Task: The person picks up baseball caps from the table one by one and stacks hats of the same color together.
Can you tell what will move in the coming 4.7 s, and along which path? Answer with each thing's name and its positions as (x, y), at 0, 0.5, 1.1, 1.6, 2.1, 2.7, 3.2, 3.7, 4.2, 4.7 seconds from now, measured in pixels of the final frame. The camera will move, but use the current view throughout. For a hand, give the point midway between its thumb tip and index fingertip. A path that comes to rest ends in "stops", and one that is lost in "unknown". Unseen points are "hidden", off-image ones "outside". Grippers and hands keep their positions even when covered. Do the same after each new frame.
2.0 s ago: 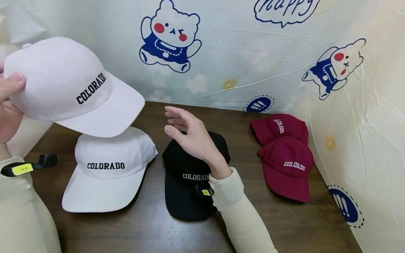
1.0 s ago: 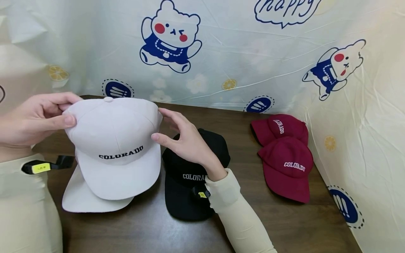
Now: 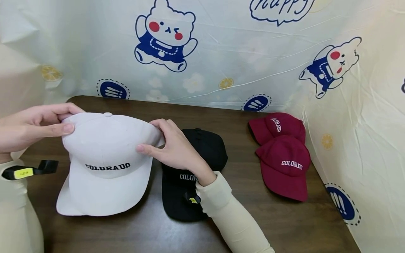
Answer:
white Colorado baseball cap: (109, 159) (101, 165) (98, 170) (99, 172) (98, 172) (97, 171) (97, 171) (104, 172) stops
left hand: (74, 124) (72, 131) (71, 134) (73, 136) (72, 137) (71, 136) (70, 136) (62, 111) (151, 126) (239, 147)
right hand: (138, 138) (132, 142) (129, 146) (127, 150) (125, 157) (125, 158) (133, 148) (199, 121) (280, 121) (308, 133)

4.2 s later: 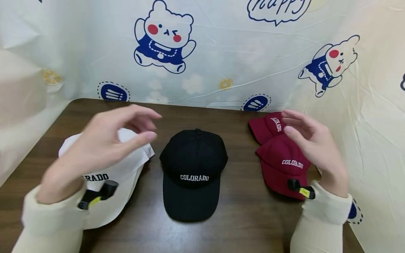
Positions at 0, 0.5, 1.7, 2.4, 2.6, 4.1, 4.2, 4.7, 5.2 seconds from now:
maroon Colorado baseball cap: (283, 165) (283, 165) (281, 164) (269, 170) (269, 172) (263, 168) stops
left hand: (150, 127) (237, 147) (261, 142) (263, 147) (261, 149) (248, 139) (249, 139) (252, 134) (255, 131)
right hand: (279, 120) (307, 132) (292, 145) (280, 148) (279, 148) (266, 141) (267, 140) (287, 127) (300, 125)

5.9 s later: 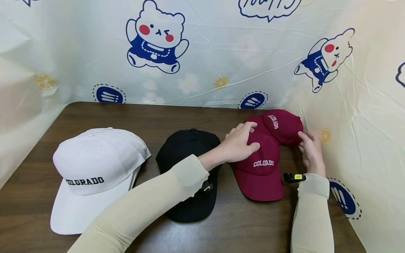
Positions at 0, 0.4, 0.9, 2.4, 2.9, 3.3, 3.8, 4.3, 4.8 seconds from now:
maroon Colorado baseball cap: (278, 125) (276, 127) (292, 126) (265, 158) (264, 161) (263, 166) stops
left hand: (253, 134) (252, 135) (251, 133) (252, 131) (250, 144) (248, 146) (244, 143) (246, 149) (240, 140)
right hand: (298, 131) (286, 131) (302, 118) (286, 135) (280, 139) (273, 142) (269, 145) (273, 147) (277, 143)

